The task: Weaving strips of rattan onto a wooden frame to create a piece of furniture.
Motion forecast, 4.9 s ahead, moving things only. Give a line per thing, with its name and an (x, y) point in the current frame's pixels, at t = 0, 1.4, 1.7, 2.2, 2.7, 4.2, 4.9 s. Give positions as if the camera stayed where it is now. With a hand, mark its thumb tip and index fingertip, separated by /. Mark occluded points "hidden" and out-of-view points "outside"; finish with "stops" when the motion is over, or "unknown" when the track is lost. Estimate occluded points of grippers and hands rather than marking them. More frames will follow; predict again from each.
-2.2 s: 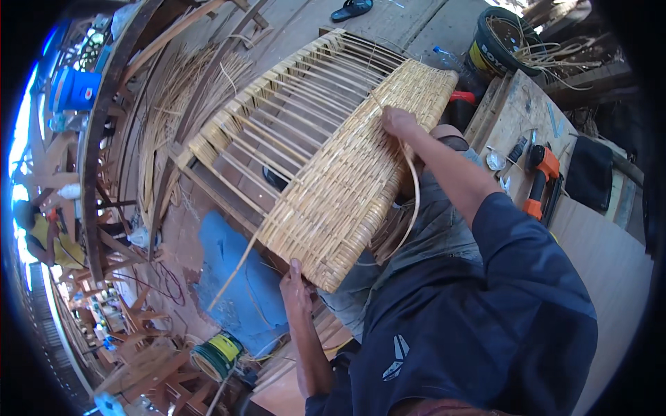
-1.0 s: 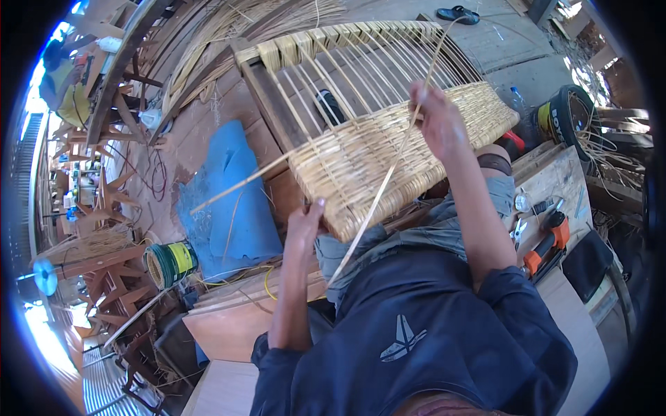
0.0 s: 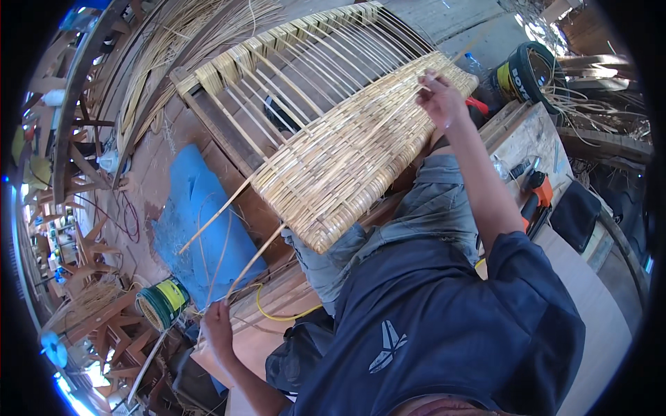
long rattan strip: (333, 177) (294, 234) (325, 192) (327, 205) (304, 219) (267, 152) (265, 152)
left hand: (224, 303)/(224, 310) (323, 200)/(324, 203) (318, 196)/(317, 190) (327, 193)/(323, 190) (325, 190)/(321, 189) (258, 163)/(260, 155) (259, 155)/(266, 150)
right hand: (425, 77)/(423, 74) (337, 169)/(333, 167) (378, 145)/(369, 140) (388, 153)/(380, 151) (353, 150)/(348, 153) (245, 109)/(236, 109) (293, 97)/(294, 103)

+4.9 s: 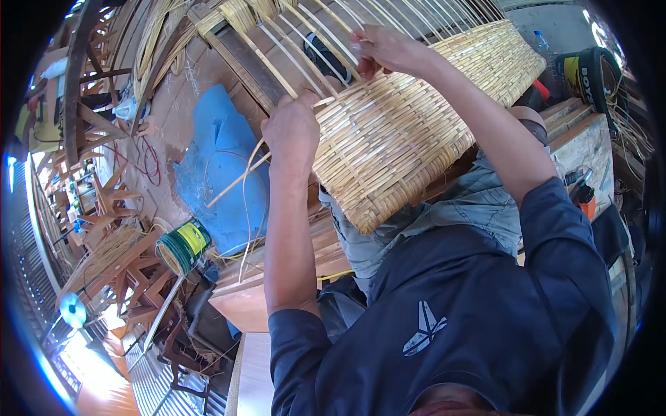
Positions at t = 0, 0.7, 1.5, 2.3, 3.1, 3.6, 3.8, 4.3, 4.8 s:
long rattan strip: (312, 106) (314, 108) (316, 113) (323, 111) (291, 135) (308, 118) (329, 100) (346, 90) (343, 92)
left hand: (304, 110)/(312, 102) (390, 102)/(370, 75) (401, 103)/(363, 75) (376, 91)/(365, 81) (349, 92)/(341, 91) (362, 81)/(356, 71) (382, 58)/(385, 50) (414, 66)/(400, 54) (421, 68)/(394, 65)
right hand: (353, 44)/(352, 49) (385, 35)/(378, 34) (365, 25)/(366, 26) (419, 36)/(409, 33) (364, 79)/(358, 75) (374, 79)/(368, 71) (425, 55)/(424, 56) (420, 29)/(417, 30) (383, 18)/(379, 13)

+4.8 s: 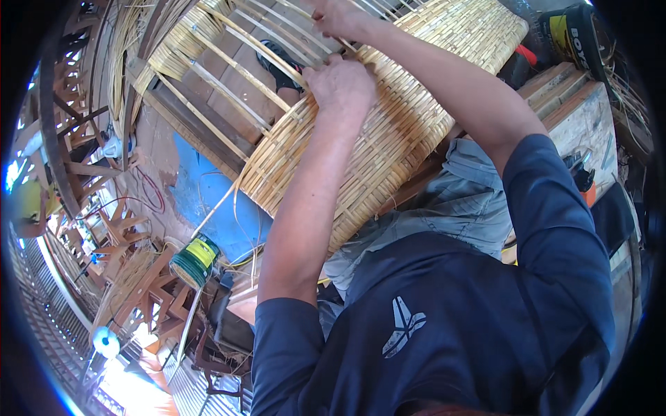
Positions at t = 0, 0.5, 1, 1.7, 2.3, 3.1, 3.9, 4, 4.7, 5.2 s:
long rattan strip: (291, 111) (291, 107) (275, 122) (245, 165) (260, 127) stops
small glue applicator stick: hidden hidden hidden hidden hidden (554, 164) (547, 149) (551, 154) (557, 171) (554, 167)
left hand: (372, 66)/(343, 67) (341, 50)/(341, 48) (347, 64)/(335, 54) (222, 185)/(222, 182) (208, 187)/(198, 187) (319, 127)/(294, 100) (531, 172)/(545, 149) (536, 166)/(548, 144) stops
right hand: (323, 14)/(319, 8) (373, 27)/(378, 26) (369, 42)/(362, 36) (346, 69)/(332, 62) (337, 91)/(333, 66) (328, 112)/(330, 71) (555, 164)/(554, 159) (557, 164)/(556, 161) (555, 186)/(555, 173) (556, 180)/(553, 169)

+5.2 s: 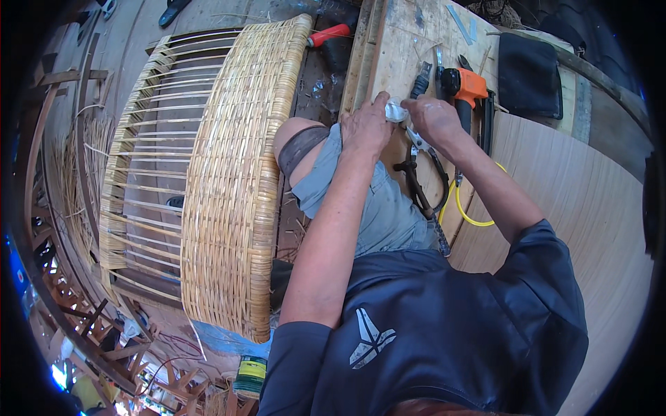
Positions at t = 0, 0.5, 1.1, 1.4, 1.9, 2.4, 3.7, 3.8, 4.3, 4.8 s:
long rattan strip: (183, 265) (183, 265) (183, 265) (183, 265) (183, 265) (193, 284) stops
small glue applicator stick: (400, 106) (396, 107) (402, 110) (420, 116) (317, 127) (194, 157) (192, 188) stops
left hand: (393, 124)/(383, 98) (392, 125)/(382, 97) (392, 125)/(377, 105) (394, 116)/(391, 104) (214, 156)/(212, 146) (191, 168)/(190, 169) (183, 203)/(186, 203) stops
right hand: (417, 112)/(407, 106) (414, 113)/(402, 108) (421, 113)/(414, 110) (439, 114)/(432, 111) (367, 65)/(360, 61) (213, 160)/(211, 157) (208, 184)/(204, 178) stops

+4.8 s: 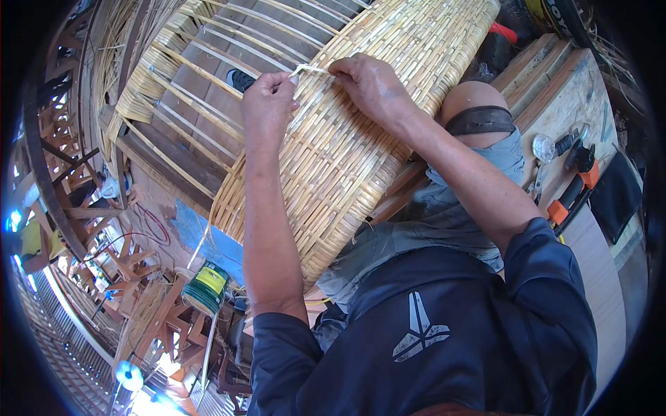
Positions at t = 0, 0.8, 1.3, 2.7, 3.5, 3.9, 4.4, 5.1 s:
long rattan strip: (231, 173) (230, 175) (230, 174) (230, 188) (232, 189) (229, 191) (216, 198) (214, 198)
small glue applicator stick: (316, 70) (320, 67) (315, 73) (307, 22) (304, 41) (300, 46) (316, 77) (305, 88)
left hand: (294, 79)/(292, 81) (294, 78)/(292, 80) (294, 79)/(293, 80) (206, 222)/(202, 228) (198, 224)/(202, 233) (192, 227)/(199, 232) (269, 108)/(266, 104) (276, 98)/(275, 97)
right hand: (340, 78)/(336, 69) (346, 76)/(338, 66) (340, 78)/(335, 69) (329, 32)/(327, 34) (321, 48)/(325, 51) (319, 50)/(319, 43) (332, 79)/(330, 68) (323, 86)/(321, 77)

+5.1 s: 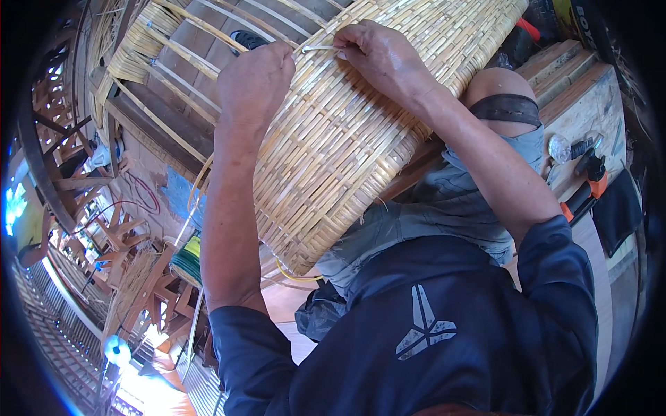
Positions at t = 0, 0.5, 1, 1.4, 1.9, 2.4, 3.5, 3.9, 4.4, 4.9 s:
long rattan strip: (207, 164) (209, 162) (208, 161) (204, 164) (240, 140) (233, 106) (210, 141) (210, 141) (202, 175) (208, 165)
small glue applicator stick: (321, 48) (313, 50) (312, 48) (352, 16) (504, 78) (577, 145) (566, 154) (562, 158) (490, 61) (286, 88)
left hand: (288, 55)/(285, 56) (289, 57)/(287, 56) (291, 58)/(287, 59) (283, 65)/(293, 46) (234, 106)/(239, 91) (236, 109)/(235, 96) (549, 172)/(545, 154) (550, 173)/(550, 166) (240, 128)/(235, 122) (246, 110)/(245, 110)
right hand: (343, 47)/(340, 39) (334, 49)/(334, 42) (332, 46)/(331, 40) (380, 24)/(380, 18) (454, 28)/(448, 18) (583, 149)/(584, 139) (558, 163)/(556, 156) (571, 170)/(569, 161) (507, 96)/(500, 73) (310, 92)/(302, 82)

